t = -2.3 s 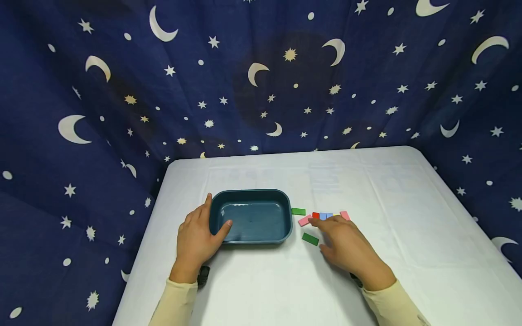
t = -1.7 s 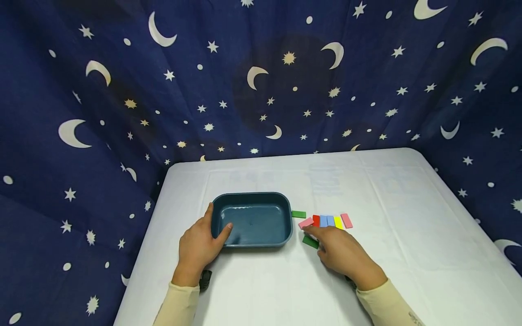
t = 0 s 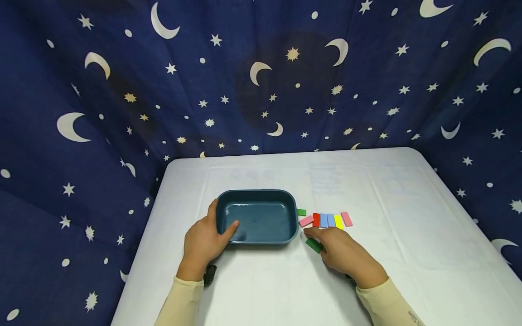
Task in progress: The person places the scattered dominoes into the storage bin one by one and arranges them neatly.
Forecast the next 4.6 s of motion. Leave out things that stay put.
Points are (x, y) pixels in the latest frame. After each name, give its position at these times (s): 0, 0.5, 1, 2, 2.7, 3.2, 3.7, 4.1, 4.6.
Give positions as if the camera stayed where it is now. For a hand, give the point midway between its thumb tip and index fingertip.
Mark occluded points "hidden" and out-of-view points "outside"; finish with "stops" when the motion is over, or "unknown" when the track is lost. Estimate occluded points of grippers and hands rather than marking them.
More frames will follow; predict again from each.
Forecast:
green domino: (314, 244) (311, 245) (310, 236) (246, 199) (226, 209) (226, 212) stops
right hand: (323, 241) (319, 243) (317, 230) (253, 198) (231, 206) (232, 210) stops

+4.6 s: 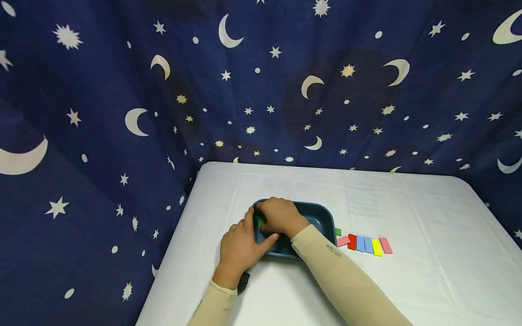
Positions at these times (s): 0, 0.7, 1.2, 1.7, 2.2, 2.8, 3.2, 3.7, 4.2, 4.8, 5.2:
right hand: (267, 223) (278, 220) (303, 219) (346, 215) (362, 227) (369, 233) (366, 238) stops

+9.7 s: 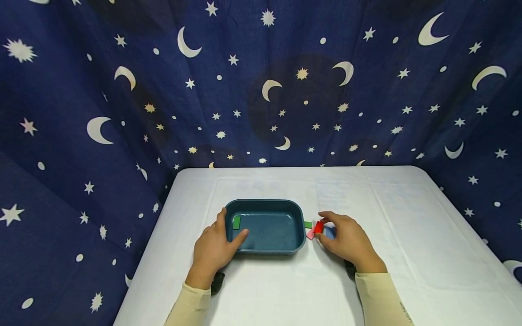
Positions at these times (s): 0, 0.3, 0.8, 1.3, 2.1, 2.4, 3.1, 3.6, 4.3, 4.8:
red domino: (318, 227) (319, 227) (319, 225) (317, 222) (315, 219) (314, 218) (315, 215) (312, 216) (304, 219) (301, 221)
right hand: (328, 226) (328, 225) (328, 224) (327, 222) (326, 221) (325, 221) (328, 220) (325, 220) (316, 223) (312, 224)

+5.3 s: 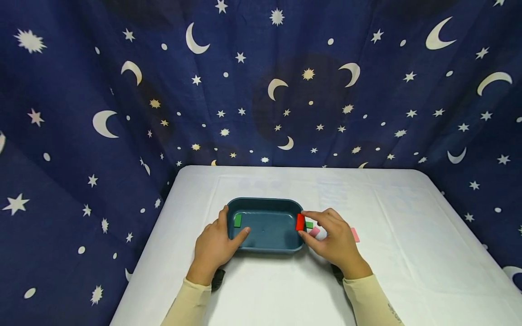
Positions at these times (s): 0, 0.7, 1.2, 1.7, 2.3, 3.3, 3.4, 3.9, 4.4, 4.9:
red domino: (300, 222) (295, 224) (291, 224) (283, 219) (269, 215) (247, 214) (245, 215) (242, 220) stops
right hand: (311, 225) (305, 227) (301, 227) (292, 221) (277, 217) (253, 215) (252, 216) (248, 220) stops

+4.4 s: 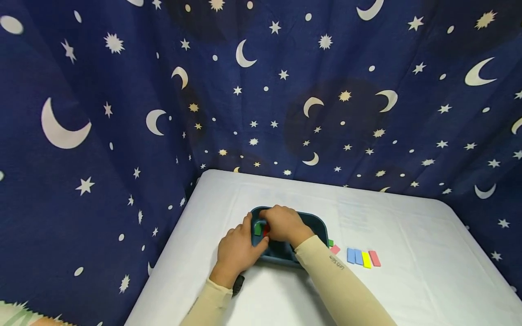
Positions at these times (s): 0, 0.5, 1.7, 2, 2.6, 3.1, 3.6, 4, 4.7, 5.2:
right hand: (272, 231) (273, 231) (271, 230) (270, 230) (277, 228) (289, 228) (305, 227) (320, 229) (353, 233) (371, 232)

